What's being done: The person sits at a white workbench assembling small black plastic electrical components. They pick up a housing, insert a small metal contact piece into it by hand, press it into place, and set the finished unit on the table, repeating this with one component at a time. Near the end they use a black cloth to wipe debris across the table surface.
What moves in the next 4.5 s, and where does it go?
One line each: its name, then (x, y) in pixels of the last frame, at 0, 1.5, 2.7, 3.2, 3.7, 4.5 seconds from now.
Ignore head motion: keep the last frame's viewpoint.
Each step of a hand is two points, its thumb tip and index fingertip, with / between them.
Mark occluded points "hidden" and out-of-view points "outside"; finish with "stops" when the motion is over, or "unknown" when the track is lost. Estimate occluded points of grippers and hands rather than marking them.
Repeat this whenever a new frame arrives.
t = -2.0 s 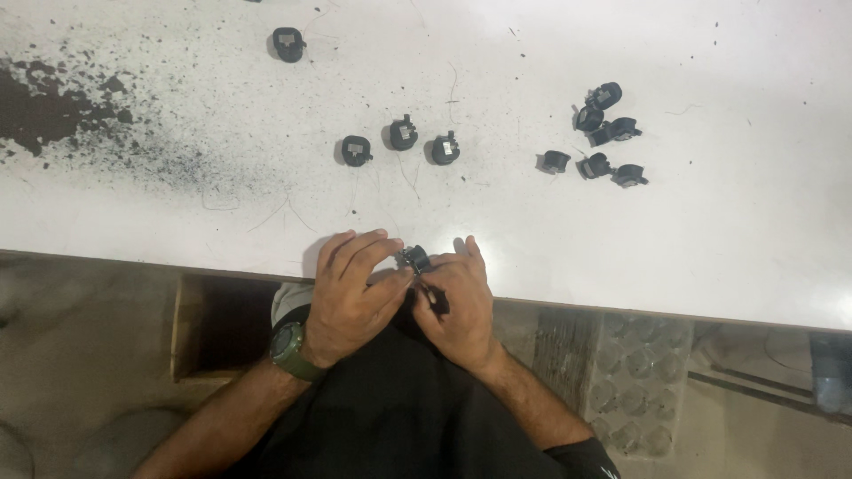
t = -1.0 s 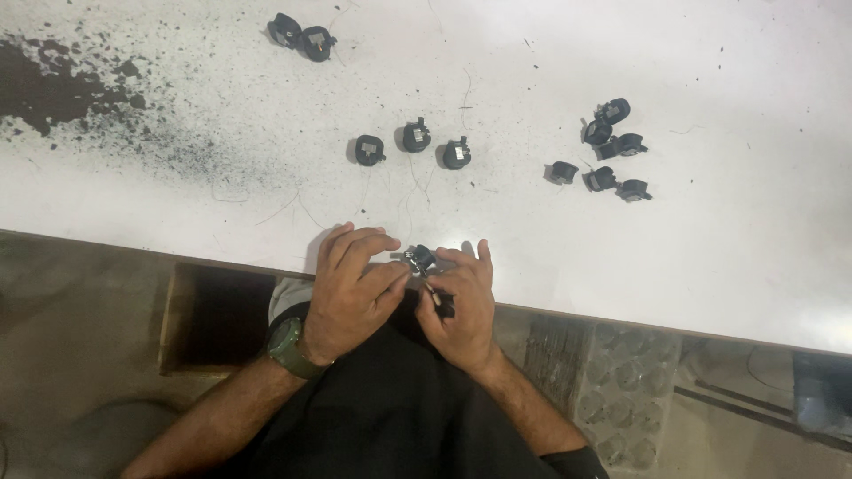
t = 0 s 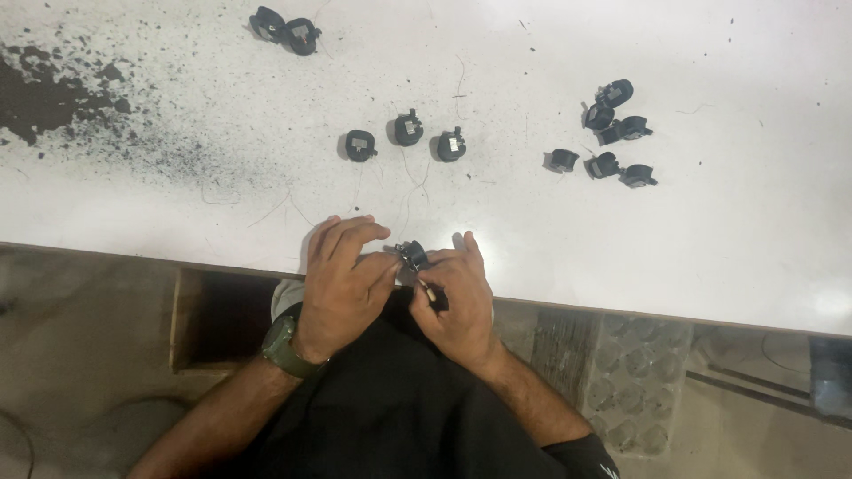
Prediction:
small blade with taped grip: (429, 291) hidden (421, 240) (436, 242) (430, 301) (521, 246)
black plastic component: (411, 254) (410, 249) (404, 260) (409, 262) (415, 264) (598, 187)
left hand: (398, 268)/(395, 260) (392, 264)/(396, 253) (390, 272)/(391, 265) (389, 268)/(382, 268) (399, 271)/(392, 273) (326, 143)/(384, 118)
right hand: (420, 285)/(424, 275) (418, 279)/(414, 270) (402, 279)/(411, 248) (421, 280)/(426, 257) (419, 292)/(425, 281) (517, 245)/(523, 235)

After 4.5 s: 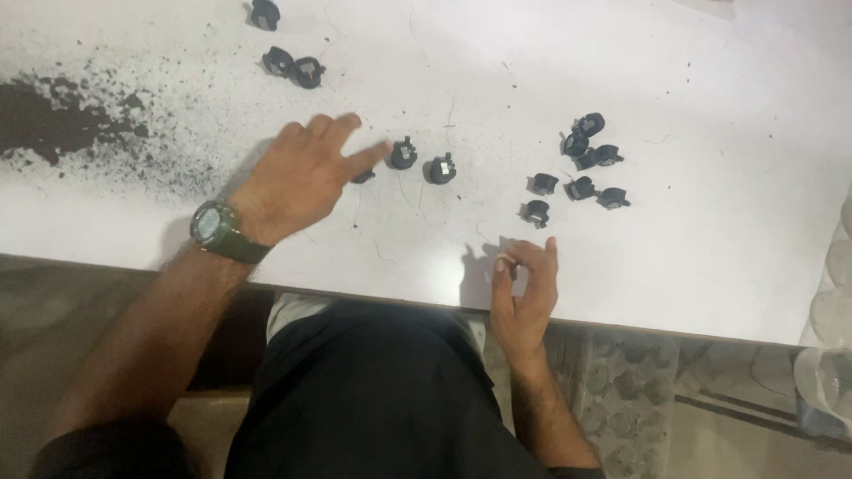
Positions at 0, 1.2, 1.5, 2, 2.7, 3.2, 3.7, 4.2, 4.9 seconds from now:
small blade with taped grip: (510, 263) (453, 278) (430, 306) (429, 311) (437, 276) (443, 252) (430, 259) (426, 262) (428, 316)
black plastic component: (362, 173) (420, 272) (420, 271) (420, 273) (417, 272) (420, 266) (417, 276) stops
left hand: (328, 167)/(382, 145) (402, 289)/(402, 281) (399, 291)/(401, 282) (408, 291)/(406, 287) (401, 286)/(403, 282) (396, 273)/(397, 263) (395, 278)/(396, 271) (399, 286)/(402, 275) (400, 293)/(394, 285)
right hand: (506, 262)/(511, 252) (440, 294)/(445, 280) (421, 304)/(428, 293) (419, 305)/(425, 296) (421, 301)/(420, 296) (420, 291)/(431, 259) (413, 297)/(418, 272) (408, 304)/(416, 275) (417, 310)/(425, 300)

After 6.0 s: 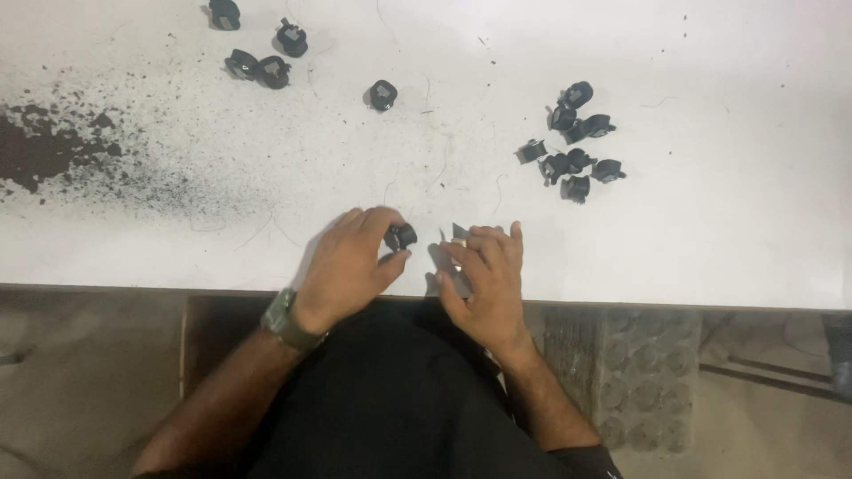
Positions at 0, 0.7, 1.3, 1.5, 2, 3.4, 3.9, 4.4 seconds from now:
small blade with taped grip: (458, 238) (547, 208) (435, 239) (449, 241) (449, 243) (425, 299) (419, 302) (419, 305)
black plastic component: (401, 237) (554, 183) stops
black plastic component: (382, 94) (386, 91) (412, 258) (423, 261) (420, 262) (410, 266) (401, 269) (401, 270)
left hand: (408, 251)/(401, 223) (415, 101)/(387, 78) (390, 270)/(413, 237) (406, 281)/(412, 252) (405, 294)/(396, 267) (394, 279)/(403, 263) (391, 294)/(395, 283) (384, 286)/(382, 283)
right hand: (444, 275)/(446, 244) (514, 230)/(531, 211) (417, 278)/(423, 244) (431, 280)/(440, 255) (419, 283)/(433, 253) (417, 296)/(418, 284) (411, 301)/(412, 287) (410, 300)/(411, 288)

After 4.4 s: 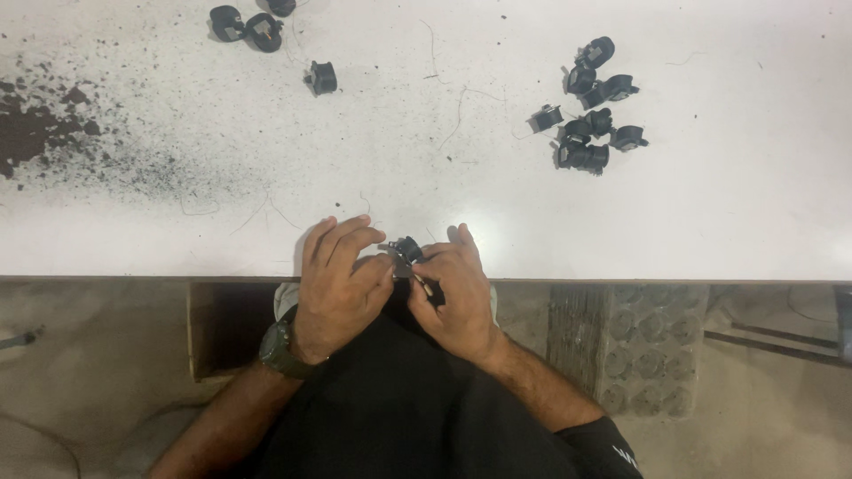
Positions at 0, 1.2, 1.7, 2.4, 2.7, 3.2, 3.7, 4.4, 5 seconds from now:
small blade with taped grip: (426, 286) (450, 242) (445, 250) (435, 236) (431, 240) (427, 244) (427, 242) (428, 298) (494, 240)
black plastic component: (406, 250) (412, 249) (413, 266) (410, 256) (405, 258) (400, 262) (400, 262) (412, 264) (476, 222)
left hand: (388, 267)/(387, 264) (379, 256)/(375, 239) (399, 284)/(407, 264) (393, 259)/(389, 253) (377, 272)/(380, 264) (373, 272)/(373, 268) (377, 264)/(376, 258) (392, 276)/(385, 275) (430, 272)/(434, 250)
right hand: (416, 281)/(417, 269) (436, 256)/(432, 248) (423, 274)/(427, 257) (414, 272)/(423, 248) (410, 275)/(422, 251) (406, 277)/(416, 254) (408, 275)/(417, 253) (418, 289)/(420, 280) (486, 242)/(500, 223)

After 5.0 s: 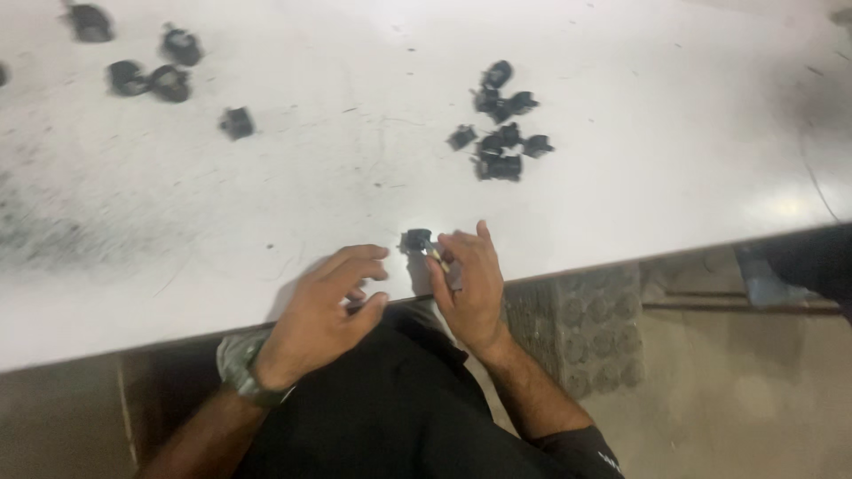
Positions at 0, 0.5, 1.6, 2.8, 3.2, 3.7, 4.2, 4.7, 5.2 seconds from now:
small blade with taped grip: (437, 255) (439, 134) (661, 62) (521, 129) (157, 274) (310, 283) (410, 229) (425, 236) (383, 255)
black plastic component: (181, 47) (181, 47) (181, 47) (181, 47) (181, 47) (181, 47) (176, 45) (342, 184) (339, 185)
black plastic component: (237, 122) (237, 122) (237, 122) (237, 122) (237, 122) (237, 122) (237, 122) (327, 235) (332, 256)
left hand: (379, 297)/(379, 275) (256, 340)/(262, 321) (240, 288)/(245, 276) (277, 224)/(263, 204) outside (177, 281)/(148, 248) (211, 41)/(205, 2) (355, 229)/(346, 173) (346, 265)/(322, 260)
right hand: (430, 258)/(439, 238) (436, 138)/(442, 130) (660, 60)/(665, 50) (520, 129)/(519, 117) (155, 282)/(140, 258) (316, 287)/(317, 290) (412, 235)/(398, 235) (425, 246)/(420, 245) (391, 282)/(379, 268)

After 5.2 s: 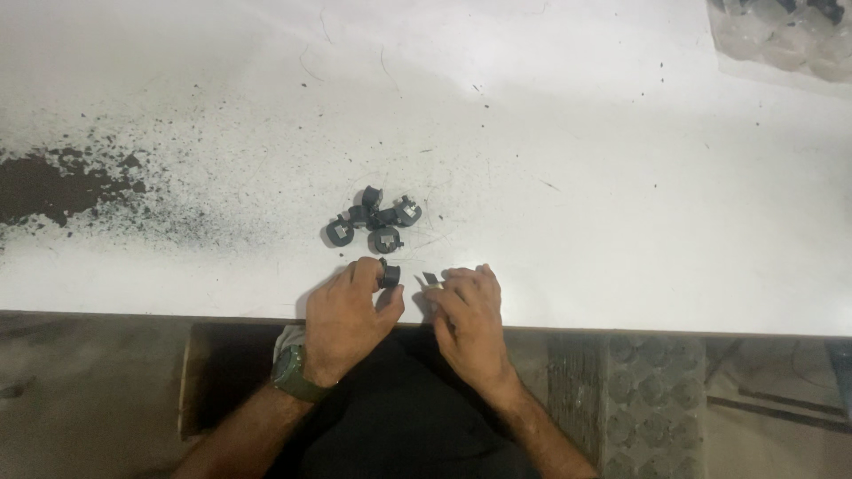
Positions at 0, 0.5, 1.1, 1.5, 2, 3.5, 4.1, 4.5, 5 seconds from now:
small blade with taped grip: (433, 282) (424, 275) (425, 286) (437, 284) (417, 332) hidden (417, 289) (421, 291) (426, 302)
black plastic component: (387, 274) (401, 296) (407, 303) (393, 298) (398, 302) (397, 305) (394, 309) stops
left hand: (398, 285)/(378, 276) (405, 320)/(388, 280) (405, 313)/(400, 308) (381, 345)/(367, 315) (388, 321)/(384, 309) (383, 323)/(385, 316) (374, 319)/(373, 312) (379, 327)/(375, 322) (373, 319)/(365, 318)
right hand: (436, 309)/(427, 293) (404, 316)/(415, 288) (403, 320)/(418, 299) (418, 318)/(423, 298) (409, 331)/(414, 318) (405, 327)/(406, 332) (395, 326)/(404, 298) (393, 327)/(402, 301) (411, 327)/(412, 312)

